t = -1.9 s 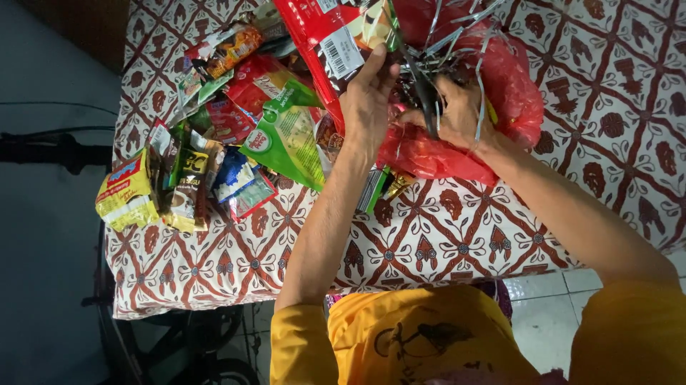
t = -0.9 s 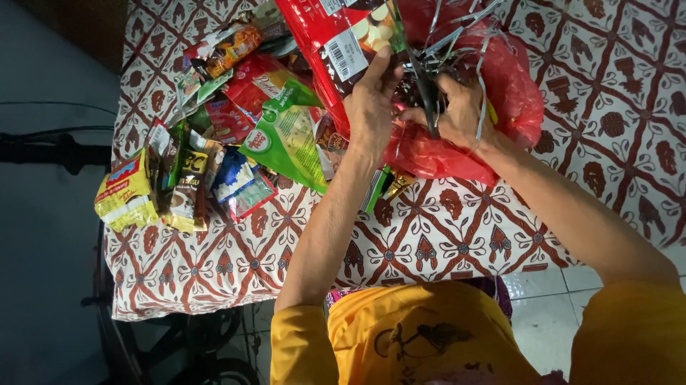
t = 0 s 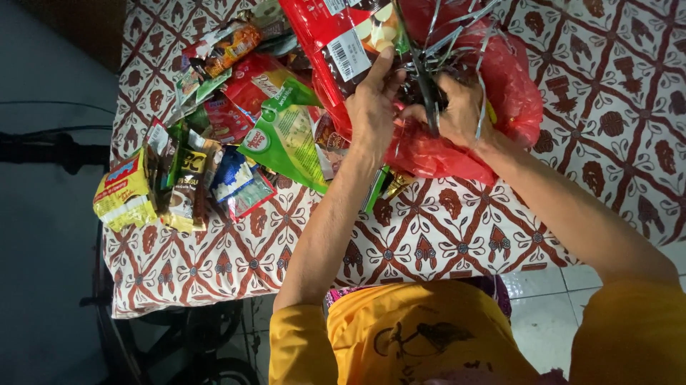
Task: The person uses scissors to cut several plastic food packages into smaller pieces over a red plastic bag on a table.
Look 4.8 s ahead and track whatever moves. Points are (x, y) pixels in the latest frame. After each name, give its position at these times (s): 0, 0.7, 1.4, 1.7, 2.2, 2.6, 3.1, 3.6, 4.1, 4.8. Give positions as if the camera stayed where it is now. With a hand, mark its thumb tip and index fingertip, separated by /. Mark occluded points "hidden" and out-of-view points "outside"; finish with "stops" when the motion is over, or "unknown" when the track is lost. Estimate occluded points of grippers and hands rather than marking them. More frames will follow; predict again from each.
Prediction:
red food package with barcode: (344, 32) (357, 34) (372, 37) (370, 37) (382, 38) (380, 39) (385, 40) (389, 42) (398, 42) (404, 44)
black-handled scissors: (420, 73) (428, 73) (434, 72) (433, 72) (439, 68) (438, 67) (442, 67) (444, 63) (450, 59) (454, 57)
left hand: (387, 57)/(379, 51) (401, 61)/(387, 53) (411, 64)/(400, 62) (409, 66)/(401, 64) (416, 69)/(400, 55) (414, 69)/(398, 61) (416, 70)/(400, 61) (417, 72)/(408, 69) (420, 80)/(408, 69) (419, 72)/(414, 73)
right hand: (406, 114)/(434, 101) (409, 108)/(424, 84) (412, 99)/(422, 74) (412, 99)/(422, 72) (417, 94)/(425, 73) (416, 92)/(426, 77) (419, 91)/(425, 70) (423, 86)/(426, 75) (428, 80)/(429, 70) (431, 77)/(434, 68)

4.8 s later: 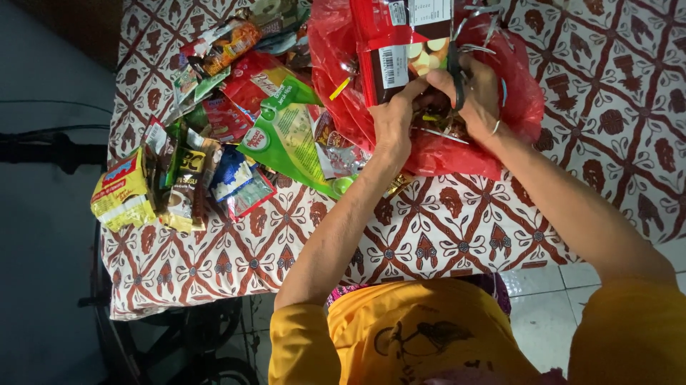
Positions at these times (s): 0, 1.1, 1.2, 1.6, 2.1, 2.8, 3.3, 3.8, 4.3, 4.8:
red food package with barcode: (404, 42) (408, 42) (411, 42) (410, 42) (413, 43) (369, 31) (357, 27) (353, 29) (342, 29) (396, 36)
black-handled scissors: (454, 56) (457, 54) (459, 54) (458, 53) (460, 53) (444, 60) (458, 57) (455, 65) (454, 72) (461, 64)
left hand: (420, 70)/(414, 72) (426, 85)/(413, 76) (428, 85)/(418, 75) (425, 85)/(419, 80) (428, 85)/(418, 77) (401, 60)/(388, 53) (392, 54)/(385, 47) (391, 52)/(385, 44) (380, 47)/(373, 37) (421, 66)/(412, 54)
right hand: (432, 76)/(434, 66) (432, 75)/(450, 84) (436, 73)/(449, 80) (431, 70)/(434, 67) (433, 65)/(437, 64) (422, 88)/(429, 63) (434, 96)/(444, 60) (437, 102)/(444, 63) (465, 66)/(450, 75) (450, 94)/(456, 89)

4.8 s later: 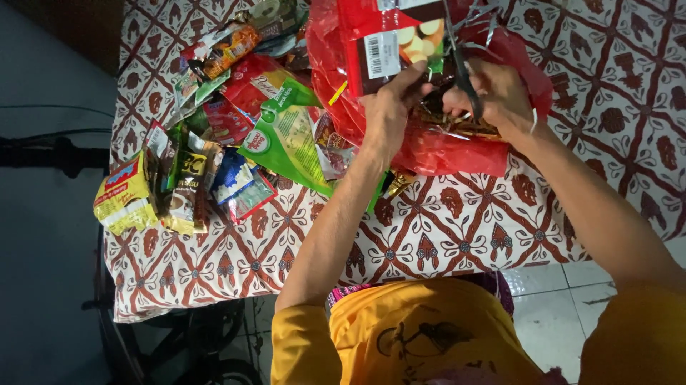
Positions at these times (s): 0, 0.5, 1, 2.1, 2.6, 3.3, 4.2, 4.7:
red food package with barcode: (394, 36) (411, 42) (394, 41) (427, 46) (400, 39) (331, 30) (339, 34) (355, 34)
black-handled scissors: (460, 64) (471, 57) (463, 62) (481, 55) (481, 53) (419, 86) (421, 82) (429, 83)
left hand: (420, 67)/(411, 55) (435, 77)/(420, 61) (423, 71)/(407, 61) (444, 86)/(433, 72) (420, 70)/(401, 51) (372, 45)/(370, 39) (383, 49)/(382, 46) (397, 56)/(394, 47)
right hand: (449, 94)/(455, 88) (459, 91)/(471, 87) (453, 96)/(469, 92) (467, 77)/(487, 82) (462, 80)/(468, 60) (419, 140)/(441, 110) (418, 133)/(442, 117) (421, 134)/(437, 96)

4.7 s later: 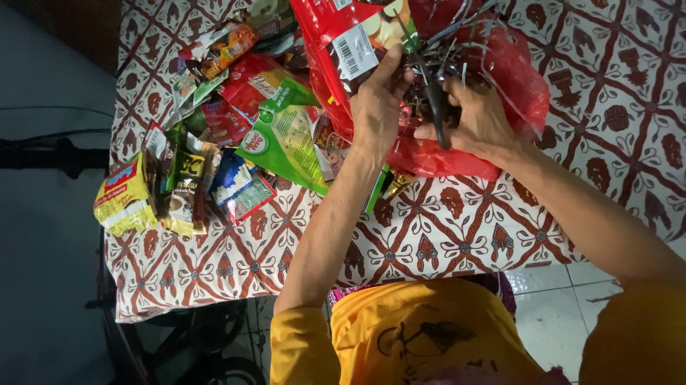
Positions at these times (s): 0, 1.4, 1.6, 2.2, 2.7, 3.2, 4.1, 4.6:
red food package with barcode: (353, 32) (347, 32) (347, 33) (351, 35) (362, 37) (357, 36) (374, 36) (384, 35)
black-handled scissors: (429, 81) (426, 79) (426, 78) (428, 77) (433, 77) (431, 76) (438, 71) (443, 69)
left hand: (396, 54)/(392, 45) (392, 49)/(392, 43) (390, 51)/(391, 45) (397, 54)/(389, 42) (405, 57)/(399, 50) (399, 57)/(397, 51) (412, 64)/(404, 57) (422, 66)/(411, 61)
right hand: (420, 133)/(437, 94) (417, 139)/(433, 83) (417, 137)/(435, 87) (419, 134)/(447, 109) (421, 132)/(432, 77) (418, 126)/(445, 111) (423, 118)/(439, 92) (428, 114)/(438, 87)

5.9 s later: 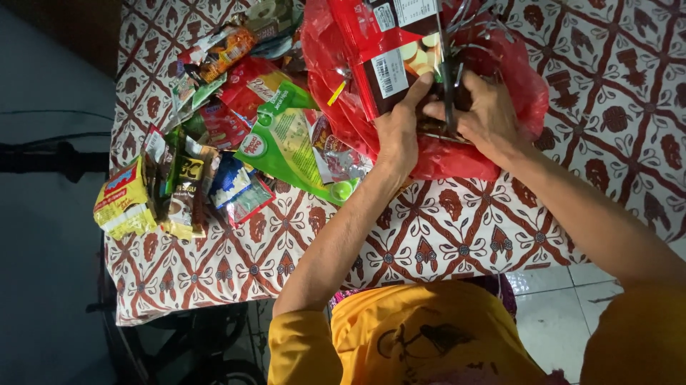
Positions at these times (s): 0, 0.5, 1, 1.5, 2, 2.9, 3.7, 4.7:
red food package with barcode: (391, 46) (401, 49) (412, 50) (409, 49) (418, 52) (418, 53) (424, 53) (413, 52)
black-handled scissors: (447, 73) (456, 64) (464, 61) (460, 60) (468, 57) (468, 53) (475, 49) (466, 58)
left hand: (428, 77)/(410, 62) (436, 82)/(423, 65) (435, 91)/(428, 78) (434, 89)/(424, 77) (437, 98)/(430, 83) (441, 93)/(430, 81) (447, 93)/(432, 81) (437, 93)/(430, 74)
right hand: (430, 108)/(443, 83) (436, 99)/(442, 76) (444, 92)/(457, 85) (438, 94)/(446, 72) (450, 86)/(466, 81) (447, 80)/(462, 72) (455, 78)/(474, 70) (444, 89)/(457, 69)

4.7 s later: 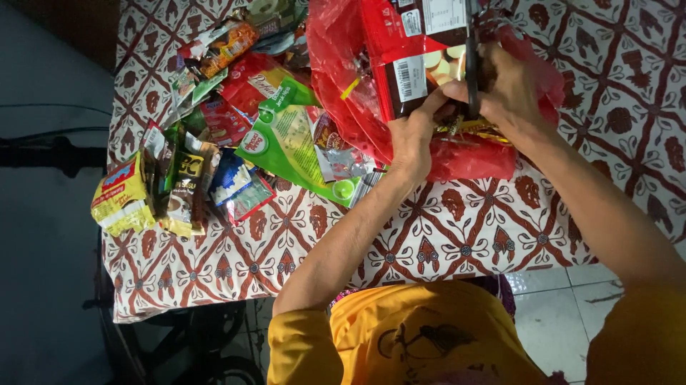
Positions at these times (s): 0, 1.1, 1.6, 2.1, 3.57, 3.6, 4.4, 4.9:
red food package with barcode: (418, 49) (403, 43) (405, 44) (390, 38) (382, 37) (384, 35) (380, 38) (398, 43)
black-handled scissors: (472, 56) (458, 41) (457, 36) (457, 54) (450, 61) (450, 60) (447, 66) (457, 56)
left hand: (442, 91)/(434, 71) (433, 77)/(422, 64) (434, 78)/(419, 64) (420, 66)/(411, 63) (405, 67)/(394, 51) (407, 67)/(397, 51) (387, 52)/(389, 48) (402, 64)/(401, 55)
right hand: (449, 87)/(462, 67) (438, 61)/(458, 63) (435, 58)/(456, 46) (437, 82)/(459, 78) (433, 93)/(452, 82) (435, 91)/(452, 83) (435, 91)/(450, 94) (445, 80)/(463, 89)

